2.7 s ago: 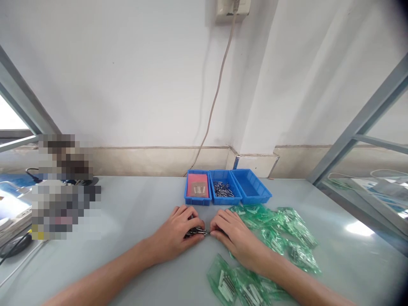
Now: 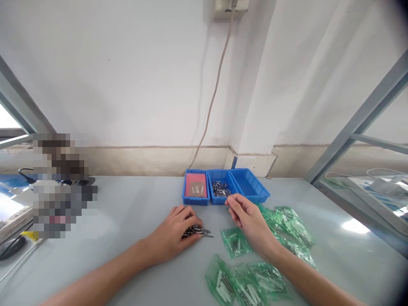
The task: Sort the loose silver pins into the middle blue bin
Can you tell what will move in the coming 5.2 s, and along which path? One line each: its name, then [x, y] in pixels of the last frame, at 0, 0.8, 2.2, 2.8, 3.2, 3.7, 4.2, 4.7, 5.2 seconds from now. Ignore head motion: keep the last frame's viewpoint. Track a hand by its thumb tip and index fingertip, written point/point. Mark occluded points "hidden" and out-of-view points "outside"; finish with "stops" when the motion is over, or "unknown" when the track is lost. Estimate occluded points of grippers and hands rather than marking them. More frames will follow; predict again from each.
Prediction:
silver pin: hidden [206, 235] [204, 227] [214, 222] [214, 208] [216, 207] [216, 206] [211, 217] [226, 197]
left hand: [200, 234]/[201, 230] [200, 235]/[201, 232] [199, 232]/[198, 233] [198, 232]/[200, 231] [198, 232]/[201, 231] [199, 232]/[202, 231] [204, 246]/[202, 233] [199, 236]/[200, 234] [199, 235]/[199, 233]
right hand: [227, 196]/[226, 207] [210, 232]/[212, 237] [214, 226]/[207, 227] [218, 221]/[220, 225] [219, 211]/[216, 216] [224, 208]/[220, 211] [221, 209]/[223, 221] [218, 217]/[219, 222] [226, 197]/[227, 207]

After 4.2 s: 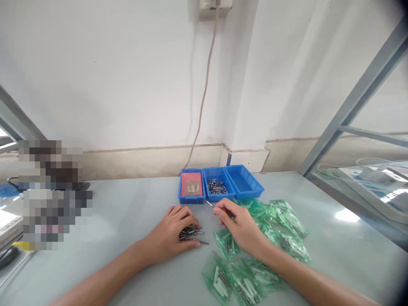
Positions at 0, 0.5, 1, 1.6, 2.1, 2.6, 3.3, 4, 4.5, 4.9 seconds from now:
silver pin: [210, 204] [206, 215] [221, 194] hidden hidden hidden hidden hidden hidden hidden
silver pin: hidden hidden hidden [202, 232] [203, 230] [205, 216] [214, 215] [220, 205] [217, 202] [214, 204]
left hand: [201, 244]/[198, 231] [195, 234]/[196, 232] stops
right hand: [215, 207]/[218, 218] [213, 214]/[214, 219] [220, 194]/[222, 204] [206, 235]/[207, 236] [210, 226]/[210, 232] [213, 216]/[216, 218] [211, 213]/[216, 216] [212, 205]/[215, 212] [219, 198]/[214, 198] [217, 202]/[214, 204]

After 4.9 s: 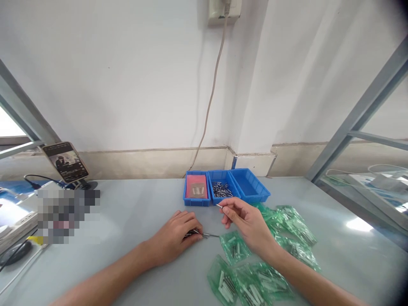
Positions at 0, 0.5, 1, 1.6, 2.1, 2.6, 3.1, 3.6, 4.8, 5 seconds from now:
silver pin: [213, 235] [213, 235] [213, 235] [213, 235] [213, 235] [213, 235] [213, 235] [213, 235] [211, 230] [213, 220]
right hand: [223, 205]/[220, 207] [224, 204]/[224, 208] [219, 211]/[226, 216] [223, 206]/[217, 211] [223, 207]/[217, 211] [220, 211]/[223, 215] [220, 213]/[221, 220] [222, 205]/[220, 209] [217, 225]/[215, 233] [219, 216]/[218, 227]

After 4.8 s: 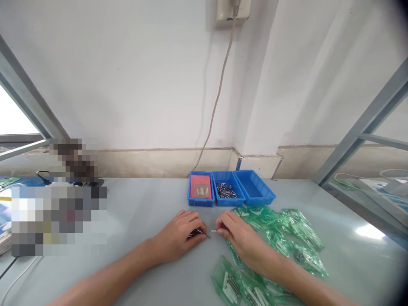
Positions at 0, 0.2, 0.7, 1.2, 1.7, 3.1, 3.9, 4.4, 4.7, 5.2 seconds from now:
silver pin: [215, 230] [218, 221] [219, 216] [221, 207] [217, 215] [219, 212] [226, 203] [225, 204] [226, 203] [223, 206]
right hand: [221, 226]/[219, 234] [224, 217]/[223, 228] [225, 218]/[223, 221] [226, 209]/[220, 216] [224, 216]/[221, 218] [225, 214]/[224, 216] [228, 206]/[227, 211] [228, 206]/[225, 212] [229, 204]/[225, 212] [227, 209]/[227, 215]

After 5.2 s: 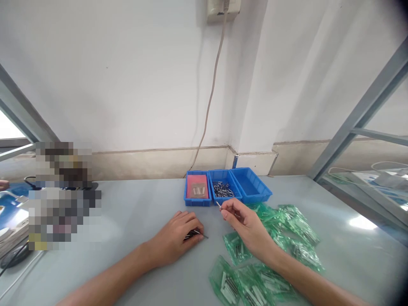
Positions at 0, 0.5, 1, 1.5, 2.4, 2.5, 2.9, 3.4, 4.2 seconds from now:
silver pin: [219, 206] [219, 208] [218, 213] [229, 198] hidden hidden hidden hidden hidden
silver pin: hidden hidden hidden hidden [208, 238] [208, 240] [211, 230] [214, 227] [216, 205]
right hand: [223, 209]/[223, 215] [223, 209]/[223, 216] [222, 213]/[222, 217] [230, 197]/[229, 208] [211, 238]/[216, 242] [210, 242]/[215, 243] [215, 232]/[216, 239] [217, 229]/[218, 238] [224, 204]/[227, 219]

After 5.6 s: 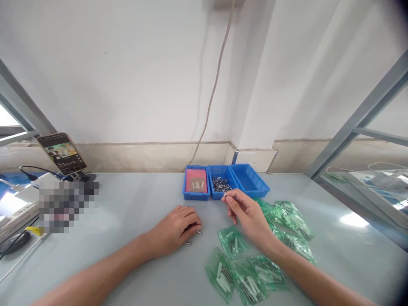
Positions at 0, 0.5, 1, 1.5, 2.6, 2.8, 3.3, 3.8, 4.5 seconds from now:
silver pin: hidden hidden hidden hidden hidden hidden [205, 239] [205, 233] [208, 218]
left hand: [200, 226]/[197, 231] [200, 226]/[197, 231] [199, 225]/[197, 230] [206, 256]/[201, 228] [203, 240]/[186, 213] [202, 233]/[188, 218] [199, 230]/[193, 225] stops
right hand: [226, 196]/[223, 201] [225, 199]/[225, 199] [229, 189]/[224, 194] [219, 204]/[217, 211] [216, 214]/[214, 221] [215, 214]/[213, 221] [209, 233]/[211, 229] [212, 228]/[215, 235] [216, 218]/[210, 220]

